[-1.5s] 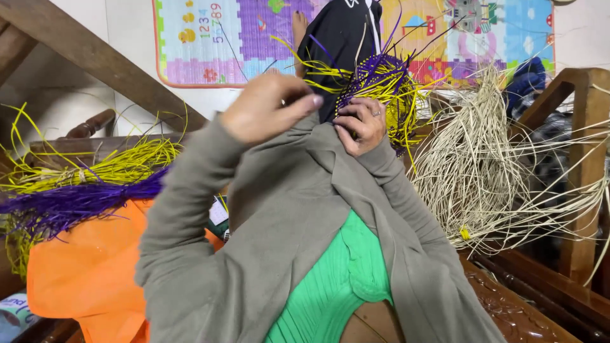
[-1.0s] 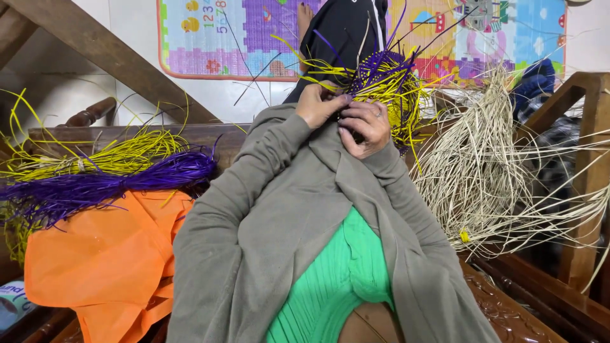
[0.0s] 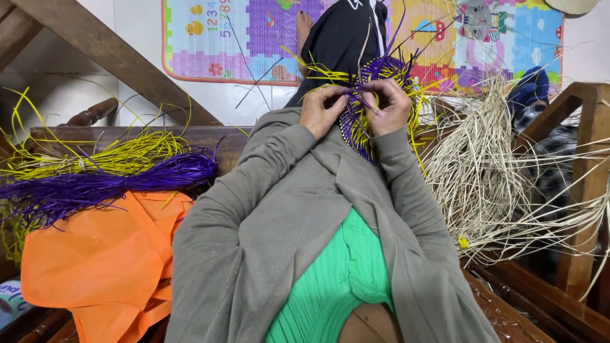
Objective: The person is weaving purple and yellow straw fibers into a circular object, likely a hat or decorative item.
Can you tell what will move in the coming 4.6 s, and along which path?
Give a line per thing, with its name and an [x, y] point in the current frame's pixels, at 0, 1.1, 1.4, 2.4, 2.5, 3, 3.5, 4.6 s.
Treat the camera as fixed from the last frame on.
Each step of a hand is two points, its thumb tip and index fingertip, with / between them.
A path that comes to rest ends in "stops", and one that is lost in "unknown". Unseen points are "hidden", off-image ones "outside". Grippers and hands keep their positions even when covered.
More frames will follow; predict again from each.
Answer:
left hand: [348, 96]/[351, 89] [338, 102]/[337, 103] [336, 99]/[337, 100] [336, 100]/[335, 102] [337, 100]/[336, 103] [337, 99]/[338, 100] [340, 99]/[340, 100] [336, 103]/[338, 102]
right hand: [364, 90]/[362, 87] [342, 96]/[340, 90] [339, 98]/[336, 89] [339, 112]/[339, 112] [341, 111]/[341, 111] [344, 93]/[342, 93] [343, 102]/[341, 101] [345, 112]/[343, 98]

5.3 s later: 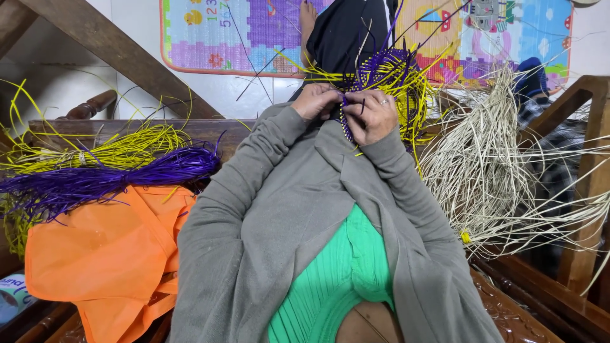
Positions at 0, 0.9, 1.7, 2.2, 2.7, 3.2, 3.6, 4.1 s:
purple and yellow woven straw piece: [385, 93] [388, 94] [391, 95] [391, 95] [386, 99] [383, 106] [384, 107] [385, 102]
right hand: [344, 110]/[345, 110] [345, 118]/[347, 106] [348, 119]/[348, 102] [348, 120]/[349, 103] [362, 105]/[372, 83] [357, 91]/[370, 92] [368, 82]/[366, 81] [352, 112]/[345, 93]

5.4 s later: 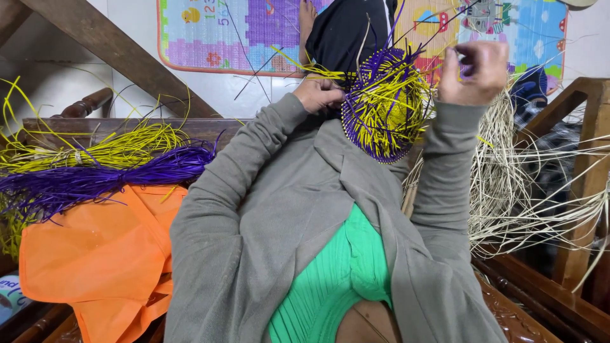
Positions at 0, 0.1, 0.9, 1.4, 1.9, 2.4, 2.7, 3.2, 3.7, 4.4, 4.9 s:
purple and yellow woven straw piece: [383, 105] [384, 104] [384, 102] [387, 105] [385, 105] [385, 103] [384, 103] [385, 102] [387, 102] [390, 101] [396, 98]
left hand: [344, 96]/[339, 99] [345, 95]/[340, 99] [343, 94]/[338, 95] [345, 90]/[345, 91] [350, 92]/[346, 93] [347, 91]/[343, 88] [348, 90]/[346, 85] [347, 91]/[344, 88] [346, 90]/[344, 92] [354, 94]/[354, 86] [348, 85]/[346, 84]
right hand: [446, 49]/[452, 57] [428, 67]/[434, 66] [346, 80]/[355, 78] [352, 87]/[353, 79] [358, 95]/[355, 93] [357, 84]/[357, 79] [355, 87]/[356, 81] [353, 86]/[354, 82] [355, 103]/[358, 102] [361, 91]/[357, 83] [338, 100]/[338, 96]

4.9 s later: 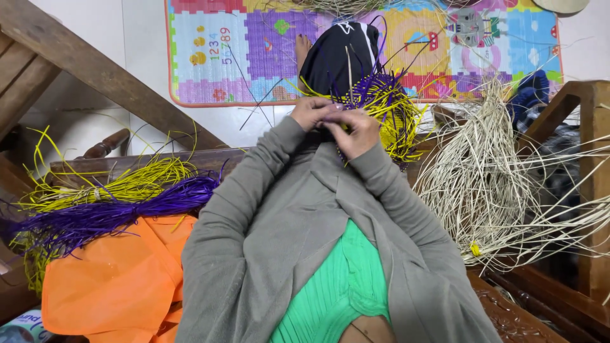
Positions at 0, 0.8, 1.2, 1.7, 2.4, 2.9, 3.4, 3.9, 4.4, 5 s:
purple and yellow woven straw piece: [383, 116] [374, 119] [374, 121] [371, 123] [380, 121] [379, 120] stops
left hand: [339, 108]/[338, 107] [338, 116]/[336, 119] [343, 125]/[345, 121] [339, 119]/[335, 124] [341, 125]/[341, 128] [339, 127]/[340, 128] [340, 125]/[341, 126] [340, 126]/[339, 132] [338, 126]/[335, 131] [340, 131]/[342, 129]
right hand: [326, 122]/[325, 119] [353, 121]/[353, 108] [348, 115]/[354, 117] [393, 107]/[399, 107] [359, 118]/[352, 113] [341, 123]/[338, 118] [338, 114]/[337, 114] [347, 137]/[346, 136] [343, 140]/[342, 132] [346, 139]/[344, 129]

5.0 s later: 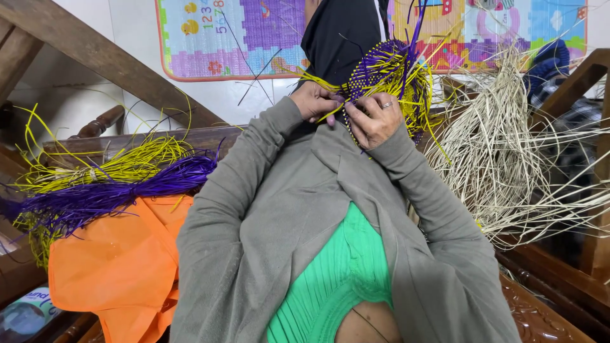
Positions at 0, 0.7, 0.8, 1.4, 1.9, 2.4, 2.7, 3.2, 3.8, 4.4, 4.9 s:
right hand: [348, 118]/[346, 106] [350, 109]/[354, 100] [349, 107]/[351, 97] [346, 119]/[350, 98] [346, 99]/[350, 96] [357, 91]/[362, 92] [360, 100]/[371, 96] [359, 103]/[361, 89] [339, 94]/[348, 90] [345, 97]/[351, 92] [346, 105]/[347, 103]

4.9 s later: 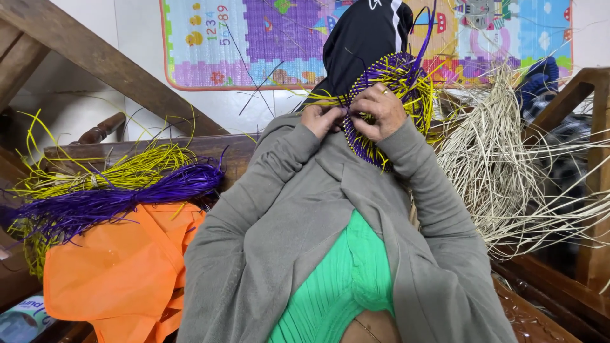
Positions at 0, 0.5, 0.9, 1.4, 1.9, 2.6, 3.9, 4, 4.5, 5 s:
left hand: [346, 112]/[345, 113] [351, 112]/[349, 111] [351, 109]/[348, 108] [350, 106]/[349, 108] [358, 108]/[351, 103] [347, 104]/[344, 105] [345, 119]/[347, 117] stops
right hand: [349, 115]/[350, 113] [354, 107]/[352, 105] [353, 105]/[352, 99] [352, 111]/[352, 107] [358, 109]/[354, 100] [347, 117]/[347, 113] [349, 117]/[347, 106] [347, 113]/[344, 108] [343, 107]/[342, 105] [347, 122]/[347, 122]

